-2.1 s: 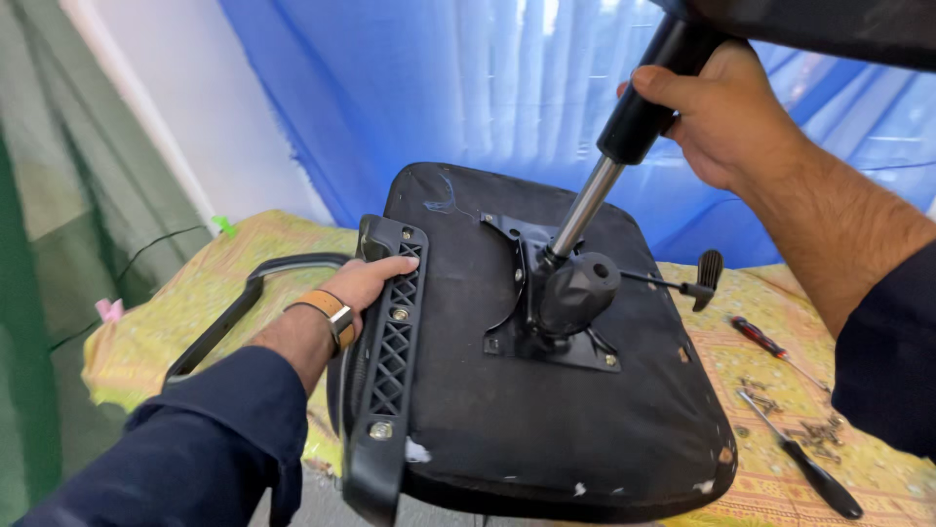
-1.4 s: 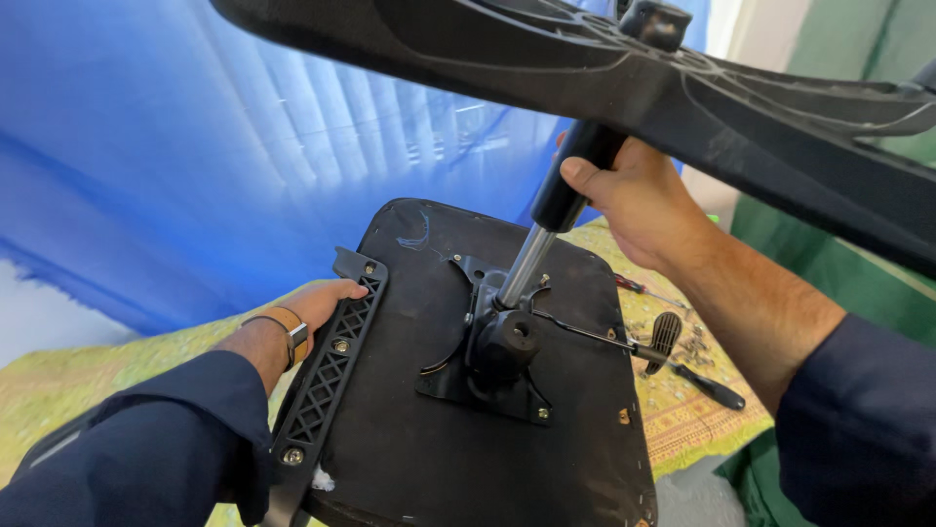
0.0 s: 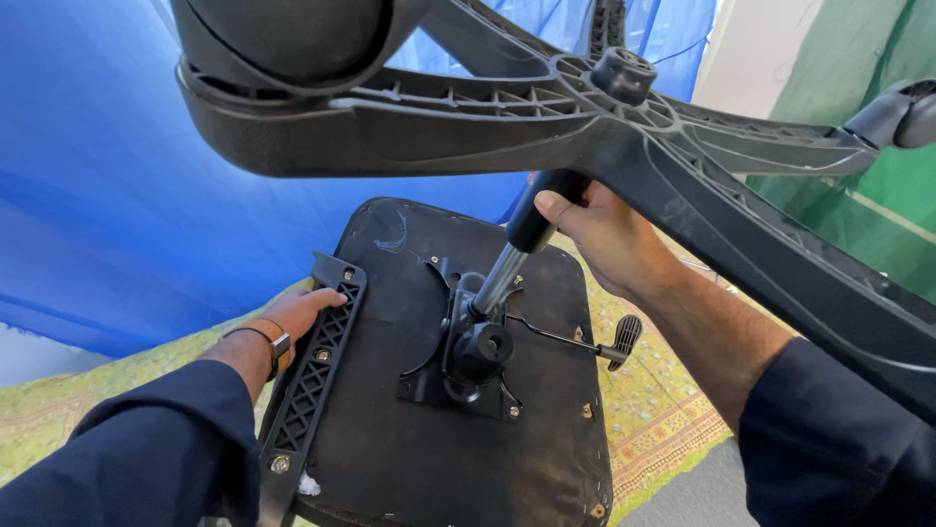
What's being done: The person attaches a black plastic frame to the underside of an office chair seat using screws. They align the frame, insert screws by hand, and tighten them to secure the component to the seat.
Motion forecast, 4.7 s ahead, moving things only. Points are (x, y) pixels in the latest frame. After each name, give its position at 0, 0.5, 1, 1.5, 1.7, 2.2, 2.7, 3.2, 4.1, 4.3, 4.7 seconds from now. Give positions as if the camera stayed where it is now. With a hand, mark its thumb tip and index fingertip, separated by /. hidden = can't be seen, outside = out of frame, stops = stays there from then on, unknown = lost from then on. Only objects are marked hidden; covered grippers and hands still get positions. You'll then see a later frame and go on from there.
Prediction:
black office chair with wheeled base: (480, 310) (478, 309) (471, 328) (450, 348) stops
left hand: (341, 295)/(343, 299) (338, 301)/(316, 310) (376, 438)/(339, 389) outside outside outside outside outside outside outside outside
right hand: (541, 197)/(541, 171) (542, 206)/(545, 177) (596, 432)/(589, 402) (632, 506)/(609, 482) outside/(585, 506) outside outside outside outside outside outside

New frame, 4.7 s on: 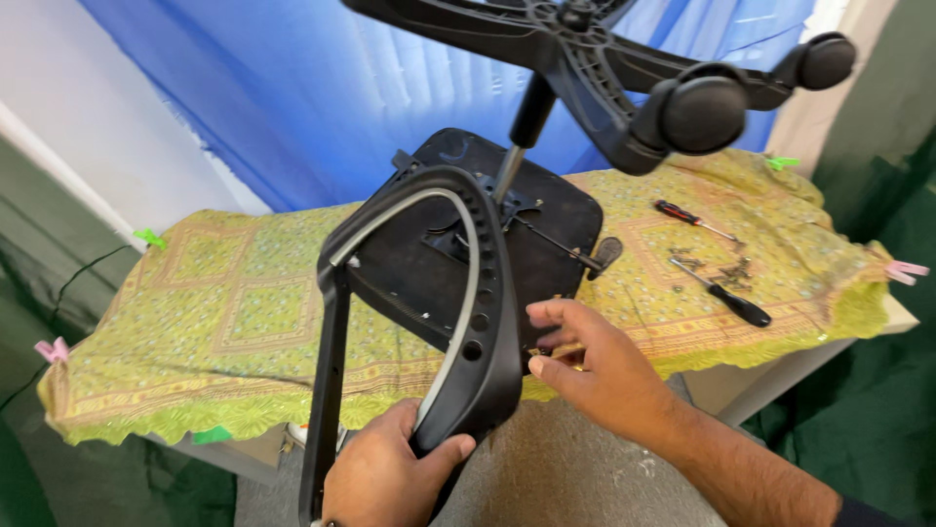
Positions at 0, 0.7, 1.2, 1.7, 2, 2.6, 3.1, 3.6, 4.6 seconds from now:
black plastic loop armrest frame: (417, 329) (601, 349) (719, 377) (890, 365) (867, 361) (733, 358) (736, 345) (623, 338) (447, 310)
left hand: (470, 442)/(432, 416) (664, 449)/(617, 398) (711, 318)/(708, 226) (573, 329)/(577, 275) (605, 299)/(611, 282) (540, 334)/(537, 306) (525, 353)/(502, 334) (466, 293)/(514, 284) (447, 249)/(497, 220)
right hand: (537, 366)/(532, 314) (650, 451)/(631, 357) (810, 469)/(813, 392) outside outside outside/(919, 329) outside (819, 331)/(815, 330) (569, 366)/(621, 295)

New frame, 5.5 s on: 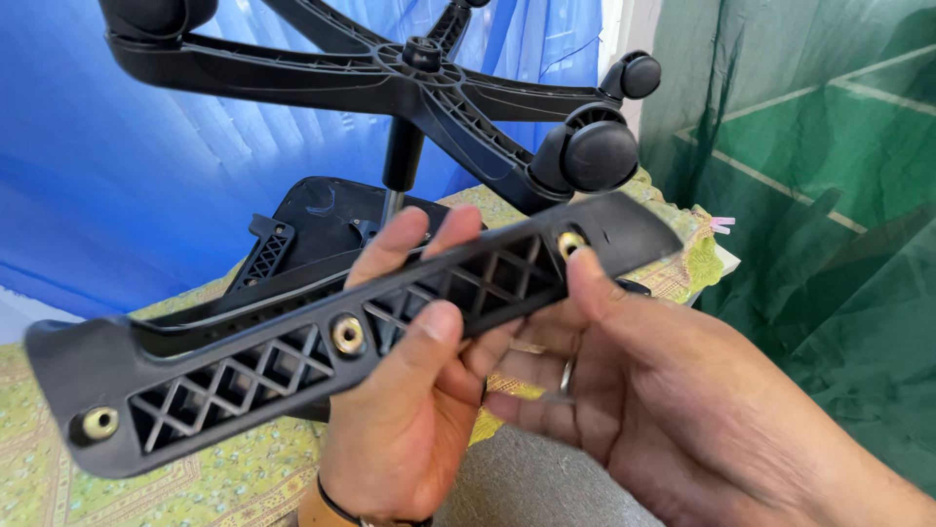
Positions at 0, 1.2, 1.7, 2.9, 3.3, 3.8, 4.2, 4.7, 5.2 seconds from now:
black plastic loop armrest frame: (358, 329) (415, 336) (474, 328) (511, 293) (543, 293) (550, 313) (546, 310) (601, 310) (616, 308)
left hand: (441, 311)/(415, 217) (486, 330)/(484, 268) (439, 336)/(431, 291) (465, 298)/(465, 238) (549, 317)/(511, 234) (594, 347)/(548, 259) (588, 347)/(554, 263) (418, 312)/(443, 269) (418, 330)/(447, 281)
right hand: (585, 257)/(496, 297) (644, 281)/(578, 254) (706, 298)/(644, 263) (825, 262)/(713, 212) (823, 257)/(742, 222) (615, 338)/(546, 329) (653, 328)/(587, 275) (703, 299)/(648, 286) (708, 303)/(651, 285)

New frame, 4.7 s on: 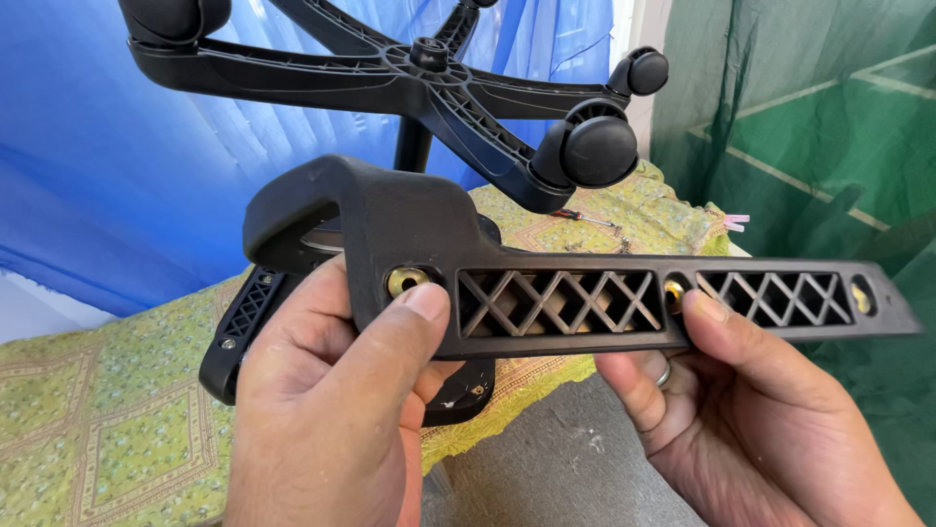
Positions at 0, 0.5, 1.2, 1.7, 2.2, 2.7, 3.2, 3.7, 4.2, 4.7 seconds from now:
black plastic loop armrest frame: (600, 300) (615, 299) (648, 282) (634, 302) (700, 307) (693, 271) (677, 205) (641, 154) (658, 143) (645, 158)
left hand: (413, 298)/(440, 256) (414, 315)/(446, 269) (340, 349)/(392, 290) (386, 363)/(339, 321) (666, 448)/(598, 378) (742, 367)/(636, 326) (674, 314)/(638, 299) (645, 204)/(627, 187) (550, 249)/(543, 253) (519, 283)/(518, 290)
right hand: (707, 292)/(653, 278) (713, 296)/(656, 277) (732, 285)/(643, 291) (668, 331)/(619, 298) (687, 329)/(648, 319) (702, 312)/(660, 315) (702, 208)/(671, 206) (627, 199)/(612, 194) (634, 174)/(630, 149) (604, 187)/(603, 167)

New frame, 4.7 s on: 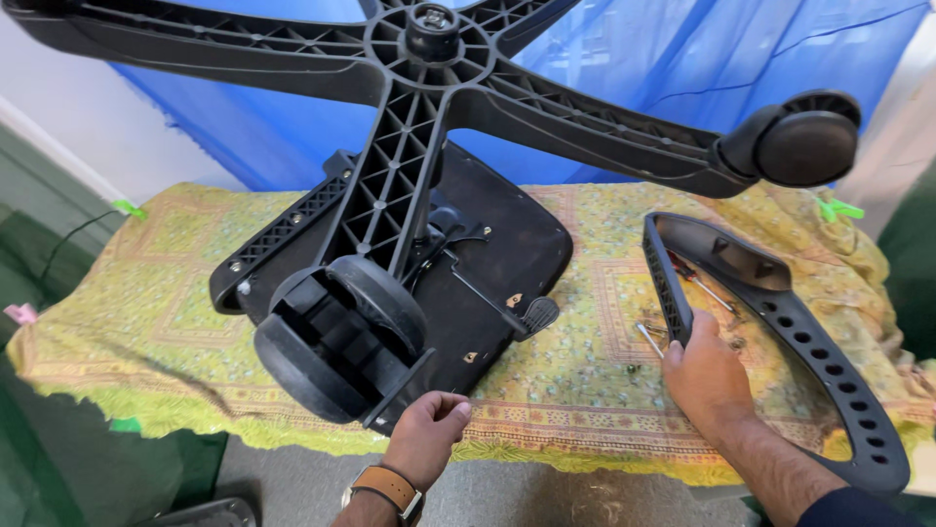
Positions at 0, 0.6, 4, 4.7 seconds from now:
black office chair with wheeled base: (409, 242) (409, 242) (379, 251) (388, 238)
black plastic loop armrest frame: (760, 344) (696, 358) stops
left hand: (466, 406)/(470, 409) (392, 427)/(386, 448) (330, 360)/(360, 366) (323, 358)/(353, 373)
right hand: (674, 344)/(698, 312) (593, 331)/(605, 293) (575, 36)/(562, 20) (622, 112)/(611, 111)

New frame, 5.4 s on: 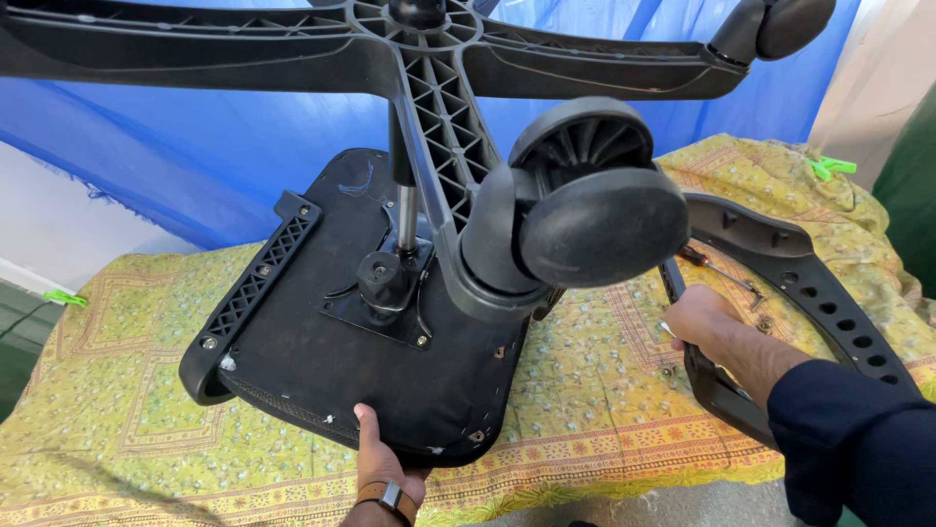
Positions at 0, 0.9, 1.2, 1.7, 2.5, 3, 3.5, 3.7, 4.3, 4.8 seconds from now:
black plastic loop armrest frame: (775, 315) (712, 251) (685, 258) (641, 289) (690, 318) (703, 277) (605, 326) (591, 334) (585, 325) (571, 358)
left hand: (355, 404)/(389, 428) (355, 398)/(388, 423) (354, 392)/(391, 414) (357, 396)/(391, 425) (363, 391)/(393, 421) (360, 392)/(391, 426) (349, 385)/(388, 409) (350, 391)/(385, 418) (357, 400)/(385, 435) (369, 396)/(413, 408)
right hand: (673, 317)/(680, 324) (734, 206)/(711, 230) (729, 198)/(686, 228) (658, 232)/(635, 253) (672, 278)/(652, 230) (783, 233)/(701, 220) (658, 278)/(585, 281) (628, 286)/(562, 293) (581, 286)/(588, 274) (541, 298)/(558, 296)

